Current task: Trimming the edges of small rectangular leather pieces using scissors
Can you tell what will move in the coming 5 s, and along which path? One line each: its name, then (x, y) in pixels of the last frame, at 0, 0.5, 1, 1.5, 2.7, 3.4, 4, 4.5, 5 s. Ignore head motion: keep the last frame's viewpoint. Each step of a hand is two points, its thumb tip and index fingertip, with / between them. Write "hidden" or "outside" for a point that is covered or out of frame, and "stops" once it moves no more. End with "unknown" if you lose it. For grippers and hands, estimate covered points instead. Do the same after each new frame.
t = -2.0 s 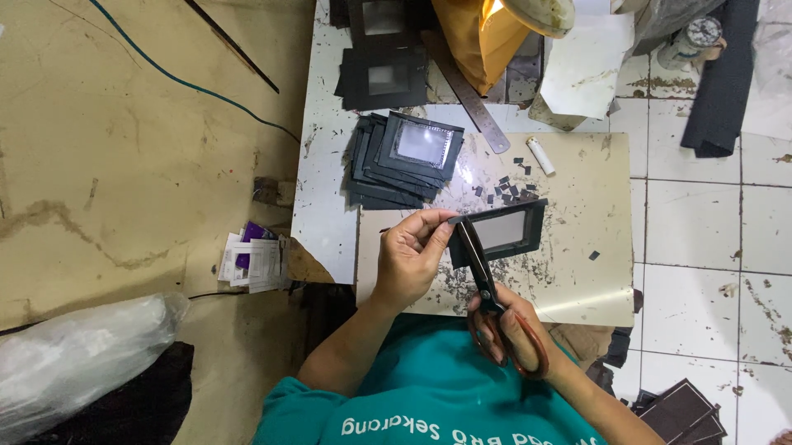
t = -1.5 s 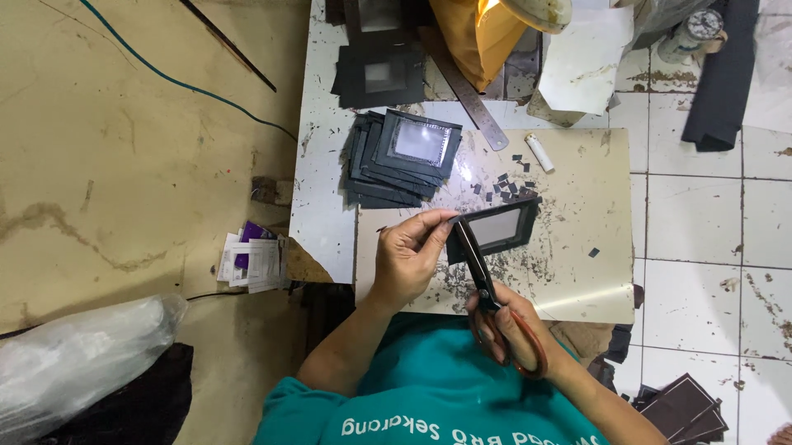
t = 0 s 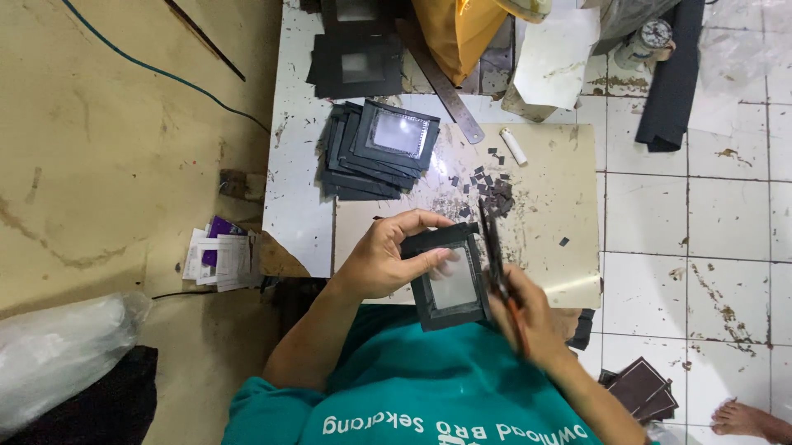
large scissors with reddish-brown handles: (500, 282) (501, 310) (500, 310) (539, 261) (562, 226) (484, 295) (482, 293) (507, 290) (553, 221)
black leather piece with clear window: (449, 278) (455, 283) (455, 283) (476, 255) (492, 243) (494, 231) (495, 232) (492, 232) (475, 246)
left hand: (450, 256)/(456, 229) (453, 262)/(462, 238) (453, 264)/(464, 239) (468, 250)/(453, 223) (446, 234)/(449, 226) (442, 223)/(452, 218) (443, 224)/(453, 217) (439, 217)/(448, 215) (428, 220)/(435, 219)
right hand: (483, 298)/(480, 286) (481, 315)/(474, 300) (482, 315)/(476, 302) (505, 274)/(511, 266) (529, 238)/(540, 223) (509, 302)/(460, 307) (509, 299)/(463, 310) (533, 286)/(479, 296) (499, 246)/(518, 217)

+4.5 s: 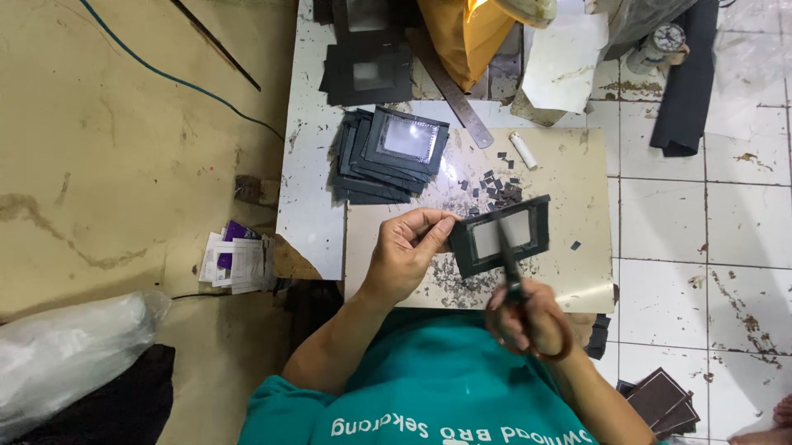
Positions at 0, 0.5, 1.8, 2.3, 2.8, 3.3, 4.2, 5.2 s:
large scissors with reddish-brown handles: (517, 293) (562, 224) (558, 254) (562, 256) (575, 247) (524, 228) (520, 312) (517, 311)
black leather piece with clear window: (501, 235) (487, 249) (502, 254) (498, 245) (501, 250) (495, 232) (474, 281) (476, 282)
left hand: (449, 219)/(458, 218) (437, 223)/(445, 222) (482, 235)/(486, 225) (482, 231)/(485, 226) (474, 223)/(477, 217) (482, 244)/(487, 222) (474, 249)/(495, 218) (474, 253)/(495, 231)
right hand: (543, 289)/(489, 300) (509, 249)/(527, 221) (551, 271)/(575, 248) (546, 276)/(579, 256) (547, 258)/(566, 244) (489, 231)/(500, 219) (493, 318)/(494, 324) (496, 306)/(491, 310)

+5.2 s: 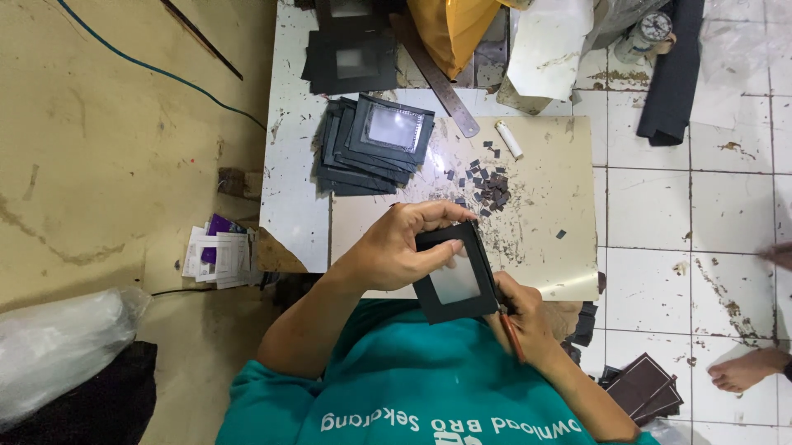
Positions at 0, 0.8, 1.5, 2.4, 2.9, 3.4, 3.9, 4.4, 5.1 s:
large scissors with reddish-brown handles: (500, 302) (519, 239) (505, 210) (536, 200) (554, 210) (555, 211) (561, 208) (556, 210) (540, 213)
black leather piece with clear window: (454, 273) (450, 235) (355, 52) (356, 66) stops
black leather piece with clear window: (392, 127) (392, 127) (392, 127) (449, 210) (475, 253) (480, 263) (486, 260) (482, 260) (480, 252)
left hand: (455, 244)/(476, 221) (440, 194)/(449, 188) (314, 23)/(306, 18) (434, 202)/(431, 191) (447, 227)/(448, 240) (450, 239)/(450, 252) (442, 237)/(446, 252) (442, 243)/(449, 249) (460, 235)/(465, 239)
right hand: (479, 297)/(475, 301) (504, 241)/(496, 246) (490, 214)/(484, 217) (499, 213)/(505, 196) (500, 216)/(524, 202) (503, 221)/(527, 206) (512, 219)/(533, 204) (503, 220)/(525, 205) (491, 223)/(512, 210)

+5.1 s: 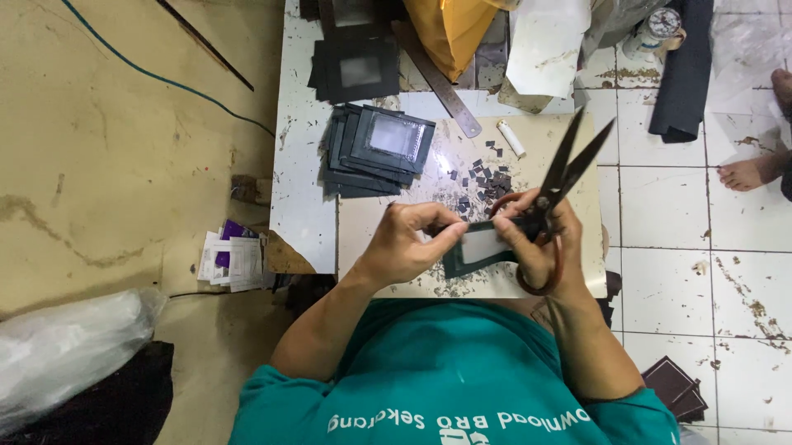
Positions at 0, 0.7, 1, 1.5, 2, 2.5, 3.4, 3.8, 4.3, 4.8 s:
large scissors with reddish-brown handles: (543, 205) (593, 185) (549, 256) (490, 276) (480, 277) (485, 281) (478, 278) (531, 226) (517, 202) (505, 286)
black leather piece with clear window: (484, 246) (494, 224) (489, 209) (491, 208) (495, 213) (492, 211) (486, 212) (469, 234) (455, 265) (454, 267)
left hand: (463, 229)/(468, 232) (450, 212)/(456, 199) (444, 206)/(449, 190) (443, 203)/(446, 191) (444, 207)/(449, 194) (444, 205)/(449, 193) (445, 203)/(451, 195) (440, 211)/(452, 184) (451, 244)/(462, 222) (452, 242)/(459, 222)
right hand: (494, 217)/(515, 204) (539, 179)/(566, 172) (575, 270)/(521, 259) (506, 278)/(467, 293) (494, 279)/(461, 291) (499, 285)/(465, 296) (491, 271)/(460, 293) (482, 241)/(502, 219) (482, 220)/(492, 204) (493, 290)/(485, 279)

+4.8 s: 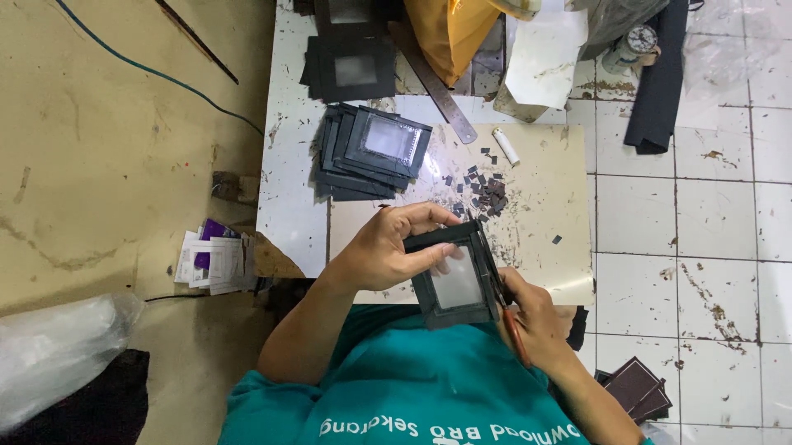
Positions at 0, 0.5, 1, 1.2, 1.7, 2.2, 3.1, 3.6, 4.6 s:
large scissors with reddish-brown handles: (501, 294) (502, 296) (520, 263) (543, 237) (542, 231) (544, 228) (541, 254) (537, 251) (554, 246)
black leather piece with clear window: (453, 276) (454, 273) (465, 248) (484, 230) (482, 240) (483, 243) (464, 253) (465, 251) (470, 247)
left hand: (453, 251)/(461, 231) (458, 247)/(465, 229) (460, 225)/(464, 211) (460, 218)/(456, 205) (439, 220)/(443, 219) (437, 231)/(443, 231) (454, 229)/(460, 216) (464, 231)/(467, 222) (461, 220)/(463, 217)
right hand: (489, 299)/(480, 287) (486, 300)/(482, 291) (505, 263)/(501, 279) (510, 238)/(515, 247) (511, 239)/(516, 246) (516, 234)/(519, 240) (522, 273)/(539, 245) (526, 257)/(551, 246) (517, 260)/(533, 239)

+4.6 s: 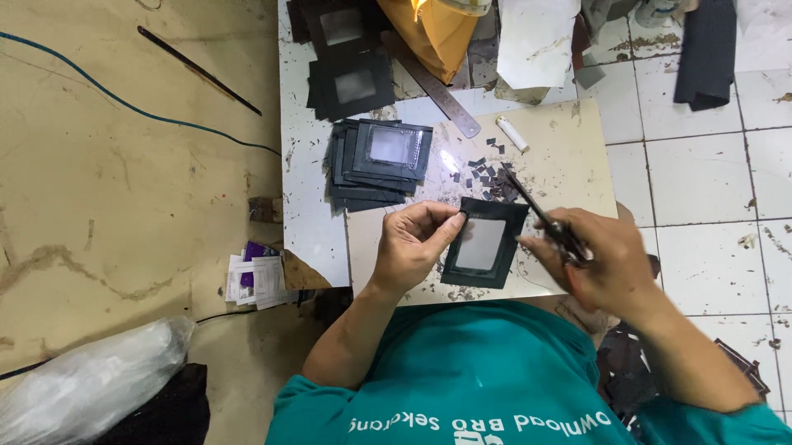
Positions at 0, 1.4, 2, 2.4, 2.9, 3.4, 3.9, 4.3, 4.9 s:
large scissors with reddish-brown handles: (559, 235) (509, 288) (512, 289) (519, 235) (514, 214) (513, 215) (519, 183) (542, 205) (544, 214)
black leather piece with clear window: (483, 244) (460, 273) (460, 269) (452, 221) (351, 89) stops
black leather piece with clear window: (392, 147) (392, 147) (392, 147) (392, 147) (392, 147) (390, 147) (427, 225) (469, 254) (489, 263)
left hand: (461, 220)/(464, 216) (444, 240)/(464, 215) (443, 237)/(462, 219) (420, 194)/(429, 175) (307, 74)/(280, 58) (392, 147)/(384, 115) (428, 214)/(425, 199) (466, 231)/(470, 232) (464, 242)/(469, 247)
right hand: (523, 253)/(537, 230) (487, 290)/(488, 296) (487, 288)/(486, 297) (504, 236)/(500, 250) (495, 222)/(494, 233) (496, 222)/(492, 225) (474, 203)/(488, 181) (494, 221)/(513, 205) (502, 232)/(518, 221)

